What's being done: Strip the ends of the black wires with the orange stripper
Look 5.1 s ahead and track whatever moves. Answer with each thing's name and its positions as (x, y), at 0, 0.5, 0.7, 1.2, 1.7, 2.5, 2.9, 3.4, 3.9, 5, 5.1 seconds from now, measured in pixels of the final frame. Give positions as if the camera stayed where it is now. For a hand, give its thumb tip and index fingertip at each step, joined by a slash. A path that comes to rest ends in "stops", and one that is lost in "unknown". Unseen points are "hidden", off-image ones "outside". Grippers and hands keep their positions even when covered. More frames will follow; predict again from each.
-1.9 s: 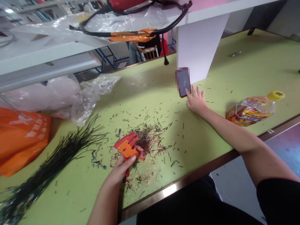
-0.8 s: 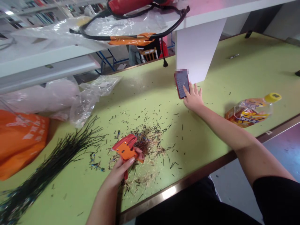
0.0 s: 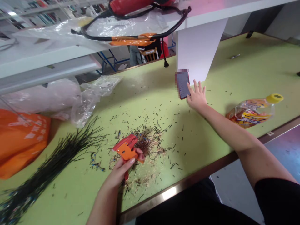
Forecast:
right hand: (188, 95)/(189, 80) (188, 97)/(189, 80) (187, 96)/(188, 83) (187, 103)/(187, 91) (188, 101)/(188, 90) (185, 95)/(186, 80) (183, 93)/(182, 81) (188, 88)/(186, 71) (190, 99)/(188, 87) (190, 96)/(192, 83) (190, 96)/(191, 83)

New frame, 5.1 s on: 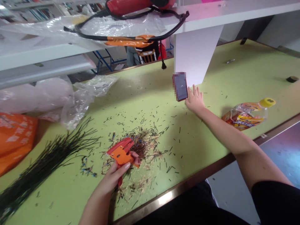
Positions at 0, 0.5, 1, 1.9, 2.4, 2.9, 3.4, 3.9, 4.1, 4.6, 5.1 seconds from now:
orange and red wire stripper: (122, 156) (122, 156) (122, 156) (122, 156) (122, 156) (122, 156) (123, 156) (123, 156) (123, 156) (124, 155) (104, 157)
left hand: (130, 161)/(134, 157) (129, 162)/(134, 157) (127, 163)/(133, 157) (130, 162)/(134, 158) (129, 162)/(134, 157) (129, 162)/(134, 157) (129, 162)/(134, 157) (129, 163)/(134, 157) (129, 164)/(134, 157) (130, 163)/(135, 157) (111, 158)/(122, 152)
right hand: (187, 98)/(189, 86) (183, 97)/(185, 84) (187, 97)/(189, 85) (187, 86)/(184, 73) (184, 106)/(184, 96) (179, 108)/(181, 99) (183, 108)/(184, 99) (182, 99)/(184, 85) (180, 100)/(180, 87) (183, 99)/(184, 85) (149, 145)/(146, 127)

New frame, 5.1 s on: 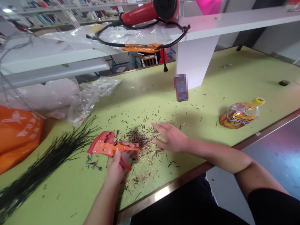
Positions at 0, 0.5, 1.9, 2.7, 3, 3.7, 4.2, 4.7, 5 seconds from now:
orange and red wire stripper: (112, 149) (128, 140) (148, 123) (152, 115) (153, 115) (144, 139) (142, 141) (141, 142) (140, 142)
short black wire: hidden hidden outside hidden hidden (118, 147) stops
left hand: (119, 149)/(128, 146) (140, 142)/(135, 130) outside (136, 148)/(137, 150) (136, 149)/(137, 152) (114, 151)/(117, 148) (115, 152)/(118, 150) stops
right hand: (153, 140)/(150, 123) (138, 157)/(122, 146) (146, 134)/(145, 134) (149, 126)/(149, 126) (149, 127)/(149, 126) (150, 143)/(148, 152) (147, 146)/(147, 156) (144, 149)/(146, 158) (144, 147)/(147, 158)

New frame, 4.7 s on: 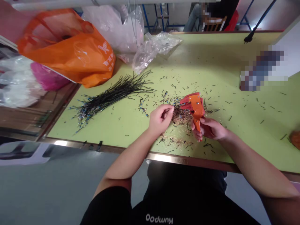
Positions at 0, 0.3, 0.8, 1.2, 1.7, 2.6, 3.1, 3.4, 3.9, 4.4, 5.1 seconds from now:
orange and red wire stripper: (196, 112) (196, 112) (198, 112) (197, 112) (197, 111) (196, 115) (213, 106) (196, 115) stops
right hand: (199, 120)/(195, 129) (201, 118)/(196, 129) (202, 119)/(196, 130) (203, 118)/(195, 129) (201, 119)/(195, 130) (197, 126)/(196, 136) (229, 107)/(199, 123) (211, 110)/(186, 126) (206, 114)/(190, 134) (203, 114)/(194, 134) (204, 115)/(193, 134)

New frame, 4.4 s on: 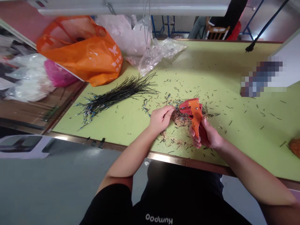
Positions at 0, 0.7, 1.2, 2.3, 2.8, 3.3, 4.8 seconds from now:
orange and red wire stripper: (195, 117) (196, 116) (197, 115) (197, 119) (201, 121) (266, 114) (204, 116)
short black wire: (177, 109) (178, 108) (175, 106) (178, 110) (178, 110) hidden (189, 122)
right hand: (204, 117)/(194, 135) (205, 118)/(193, 136) (203, 118)/(188, 121) (196, 123)/(192, 131) (207, 128)/(194, 133) (264, 116)/(244, 115) (204, 122)/(196, 123)

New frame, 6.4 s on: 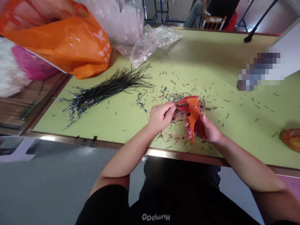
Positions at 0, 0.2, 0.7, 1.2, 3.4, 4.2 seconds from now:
orange and red wire stripper: (193, 114) (193, 114) (198, 114) (254, 92) (199, 111) (195, 114)
short black wire: (177, 105) (177, 106) (177, 106) hidden (189, 115) (179, 107)
left hand: (174, 107)/(176, 109) (174, 107)/(176, 110) (173, 104)/(177, 108) (144, 90)/(151, 90) (185, 119)/(188, 119) (174, 108)/(176, 109)
right hand: (203, 114)/(188, 127) (197, 116)/(189, 127) (208, 120)/(191, 128) (269, 95)/(243, 97) (198, 115)/(188, 124) (207, 111)/(187, 125)

